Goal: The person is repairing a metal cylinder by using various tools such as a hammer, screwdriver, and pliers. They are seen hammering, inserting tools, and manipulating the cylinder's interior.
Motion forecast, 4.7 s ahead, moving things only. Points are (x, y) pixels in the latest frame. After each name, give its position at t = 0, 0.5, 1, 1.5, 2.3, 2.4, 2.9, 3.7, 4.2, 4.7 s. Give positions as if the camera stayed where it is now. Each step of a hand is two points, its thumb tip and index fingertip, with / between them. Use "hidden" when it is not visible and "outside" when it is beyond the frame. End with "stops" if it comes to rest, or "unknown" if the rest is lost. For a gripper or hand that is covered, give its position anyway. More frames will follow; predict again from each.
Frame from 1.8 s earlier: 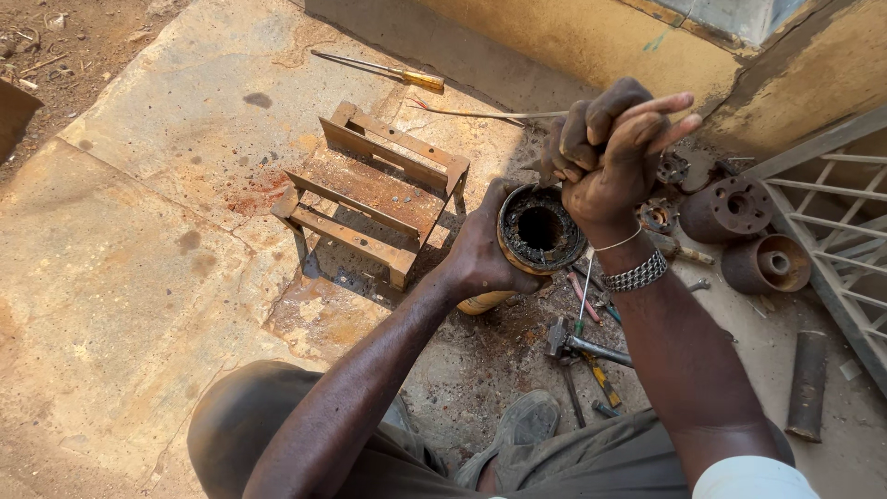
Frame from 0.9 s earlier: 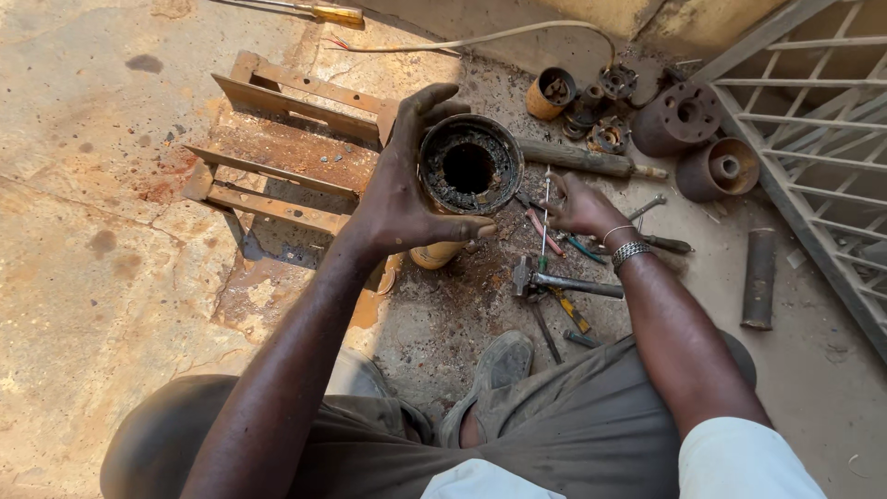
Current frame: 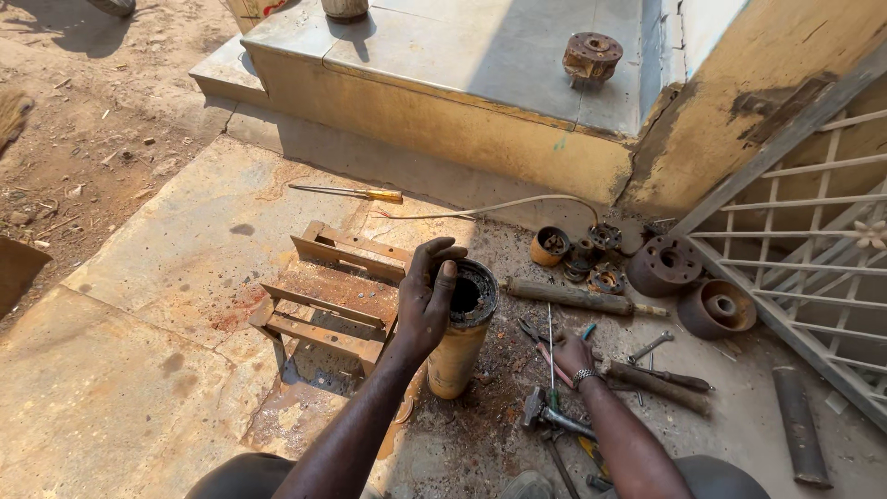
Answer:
green-handled long screwdriver: (552, 363) (554, 343) (566, 330) (523, 458) (484, 455) (481, 465) (456, 460) (340, 401) (335, 357) (340, 353)
yellow metal cylinder casing: (457, 337) (462, 319) (447, 341) (443, 351) (448, 340) (449, 346) (462, 343) (446, 342) (441, 336) (439, 331)
left hand: (448, 264)/(451, 244) (446, 258)/(443, 235) (438, 267)/(440, 249) (429, 218)/(476, 226) (439, 218)/(475, 229) (447, 224)/(471, 218) (500, 262)/(470, 226) (303, 403)/(299, 393) (299, 361)/(297, 356) (299, 364)/(298, 360)
right hand: (552, 343)/(554, 337) (534, 370)/(541, 365) (575, 340)/(567, 328) (578, 488)/(551, 403) (483, 445)/(494, 387) (477, 446)/(492, 386) (431, 426)/(423, 421) (513, 253)/(493, 242) (491, 245)/(457, 255) (468, 253)/(445, 255)

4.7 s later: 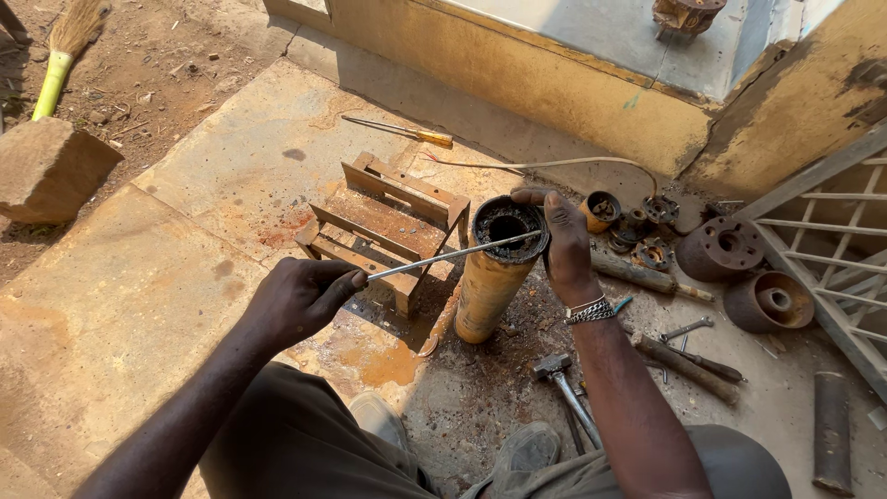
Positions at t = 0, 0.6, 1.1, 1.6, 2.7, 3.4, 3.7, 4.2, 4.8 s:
green-handled long screwdriver: (409, 266) (429, 268) (410, 225) (378, 206) (413, 173) (481, 202) (599, 277) (645, 353) (745, 414)
thin metal retaining ring: (538, 208) (527, 184) (539, 186) (546, 178) (638, 119) hidden hidden hidden hidden
yellow metal cylinder casing: (493, 273) (498, 272) (510, 262) stops
left hand: (361, 279)/(358, 278) (391, 294)/(384, 319) (373, 231)/(355, 239) (342, 237)/(331, 240) (386, 213)/(373, 242) (444, 252)/(420, 273) (568, 371)/(552, 352) (537, 431)/(555, 371) (451, 417)/(482, 362)
right hand: (540, 195)/(513, 195) (549, 197)/(536, 184) (559, 202)/(569, 177) (557, 186)/(564, 176) (685, 32)/(703, 27) (672, 276)/(675, 264) (625, 350)/(588, 320) (655, 395)/(669, 391) (812, 399)/(815, 387)

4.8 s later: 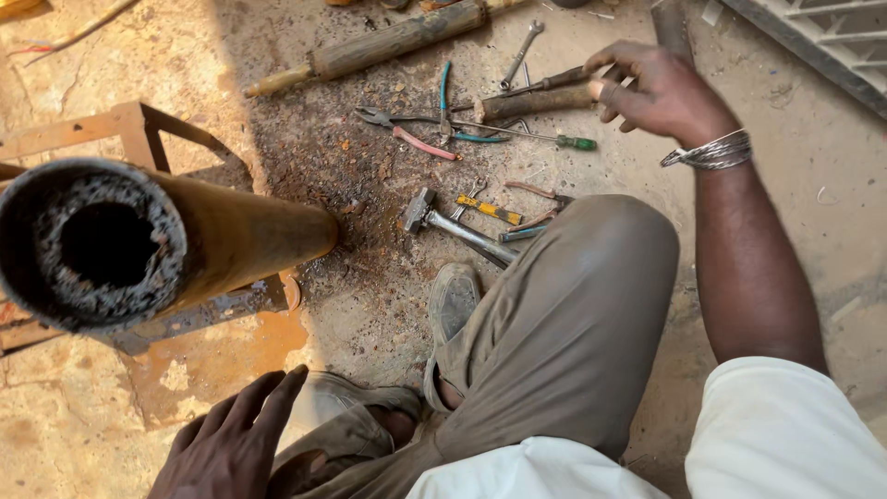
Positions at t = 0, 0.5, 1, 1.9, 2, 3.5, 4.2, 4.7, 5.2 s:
blue steel chisel: (524, 233) (581, 226) (574, 231) outside outside outside outside outside (88, 464)
metal-handled hammer: (443, 223) (443, 223) (443, 223) (443, 223) (443, 223) (513, 151) (430, 152) outside outside
left hand: (305, 452)/(292, 361) (285, 427)/(256, 374) outside/(282, 454) (321, 402)/(346, 383) (320, 374)/(334, 360) (289, 338)/(303, 321) (229, 302)/(215, 319) (251, 294)/(231, 316) (235, 254)/(240, 286)
right hand: (603, 95)/(600, 74) (540, 245)/(540, 216) (519, 227)/(524, 215) (492, 130)/(490, 126) (499, 153)/(502, 149) (497, 418)/(449, 318) (471, 428)/(450, 326) unknown

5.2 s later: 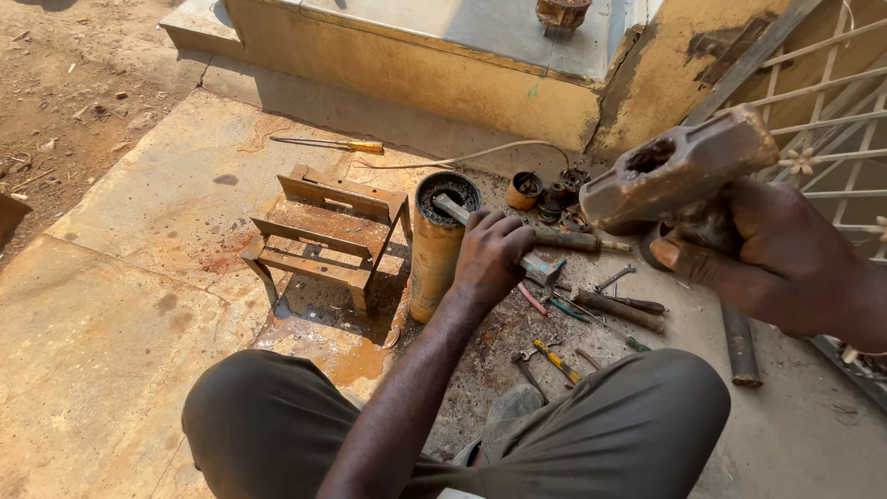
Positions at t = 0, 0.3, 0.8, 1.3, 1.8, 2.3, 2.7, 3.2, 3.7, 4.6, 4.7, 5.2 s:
metal-handled hammer: (679, 184) (578, 248) (802, 142) (591, 246) (692, 177) (849, 183) (742, 155) (625, 240) (600, 245) (747, 155) (767, 143) (638, 245)
left hand: (523, 238)/(525, 246) (517, 237)/(513, 237) (516, 237)/(517, 241) (509, 235)/(510, 235) (513, 233)/(515, 237) (509, 234)/(510, 237) (512, 226)/(514, 233) (521, 235)/(529, 238) (521, 234)/(530, 237) (520, 230)/(523, 237) stops
right hand: (648, 258)/(656, 232) (600, 291)/(595, 250) (599, 296)/(598, 254) (597, 291)/(606, 247) (608, 220)/(625, 204) (618, 280)/(621, 242) (695, 215)/(690, 179) (611, 285)/(619, 253) (594, 291)/(607, 261) (615, 284)/(613, 255) (602, 291)/(601, 266) (620, 293)/(624, 262)

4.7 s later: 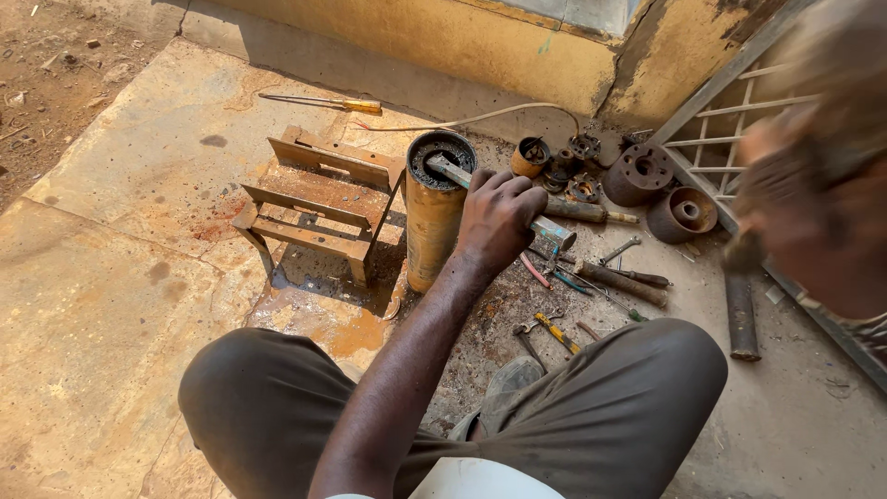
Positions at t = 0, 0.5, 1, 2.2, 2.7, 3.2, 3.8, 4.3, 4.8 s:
blue steel chisel: (500, 201) (498, 199) (580, 237) (587, 254) (583, 248) (583, 248) (587, 241) (605, 239) (591, 248)
metal-handled hammer: (818, 111) (661, 223) (583, 283) (596, 253) (591, 247) (593, 249) (598, 243) (617, 252) (606, 255)
yellow metal cylinder casing: (435, 212) (435, 212) (435, 212) (466, 189) (469, 193) (455, 199) stops
left hand: (530, 201)/(532, 210) (525, 207)/(533, 208) (617, 256)/(595, 228) (501, 184)/(462, 103) (507, 180)/(465, 112) (481, 99)/(486, 103) (472, 127)/(474, 102) (447, 123)/(439, 132) (437, 153)/(435, 143)
right hand: (618, 272)/(616, 244) (639, 275)/(644, 241) (572, 285)/(566, 262) (600, 246)/(574, 240) (595, 239)/(564, 232) (594, 237)/(564, 233) (600, 234)/(574, 231) (619, 239)/(596, 242) (606, 242)/(584, 242)

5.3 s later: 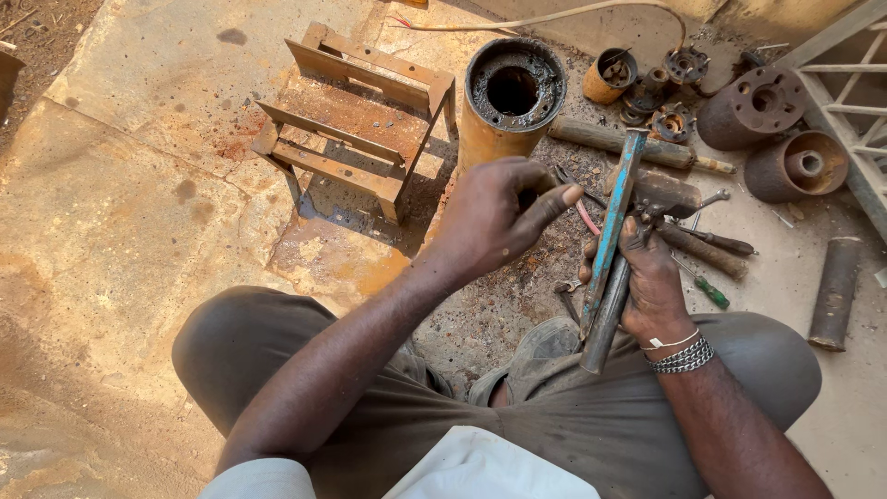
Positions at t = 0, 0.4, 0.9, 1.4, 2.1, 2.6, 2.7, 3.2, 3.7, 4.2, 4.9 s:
blue steel chisel: (613, 229) (553, 248) (577, 180) (529, 144) (543, 157) (543, 159) (547, 156) (544, 162) (531, 148) (527, 156) (534, 176)
metal-handled hammer: (640, 233) (603, 236) (674, 224) (653, 223) (797, 244) outside (788, 176) outside (671, 218) (646, 215) (695, 206)
left hand: (569, 201)/(540, 202) (583, 222)/(568, 199) (646, 299)/(719, 308) (587, 218)/(645, 210) (583, 189)/(591, 178) (573, 178)/(582, 181) (577, 177)/(586, 180) (582, 170)/(580, 179) (579, 168)/(571, 176) (590, 177)/(579, 188) (586, 202)/(577, 210)
right hand: (632, 221)/(607, 226) (581, 243)/(571, 222) (674, 219)/(659, 212) (655, 217)/(637, 230) (754, 285)/(730, 229) (775, 255)/(760, 201) (681, 231)/(727, 215) (711, 226)/(749, 192) (663, 279)/(692, 208) (672, 267)/(702, 234) (658, 253)/(663, 219)

